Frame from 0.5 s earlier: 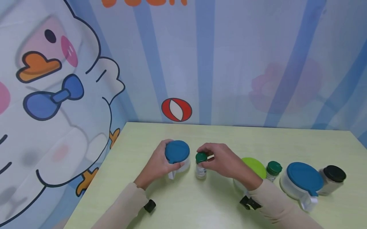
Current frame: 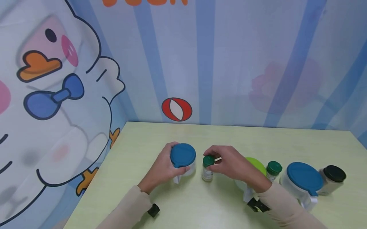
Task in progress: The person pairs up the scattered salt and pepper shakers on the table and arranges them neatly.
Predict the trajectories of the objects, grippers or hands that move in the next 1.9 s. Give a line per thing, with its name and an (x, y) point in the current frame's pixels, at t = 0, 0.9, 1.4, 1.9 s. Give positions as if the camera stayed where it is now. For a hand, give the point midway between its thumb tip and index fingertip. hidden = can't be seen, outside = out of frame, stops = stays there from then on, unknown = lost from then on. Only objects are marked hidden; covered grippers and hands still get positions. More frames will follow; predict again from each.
white container with blue lid: (183, 160) (195, 170) (201, 172) (202, 174)
small shaker with green cap: (208, 168) (218, 171) stops
left hand: (183, 152) (194, 160) (199, 162) (201, 164)
right hand: (204, 158) (213, 161) (215, 162) (216, 162)

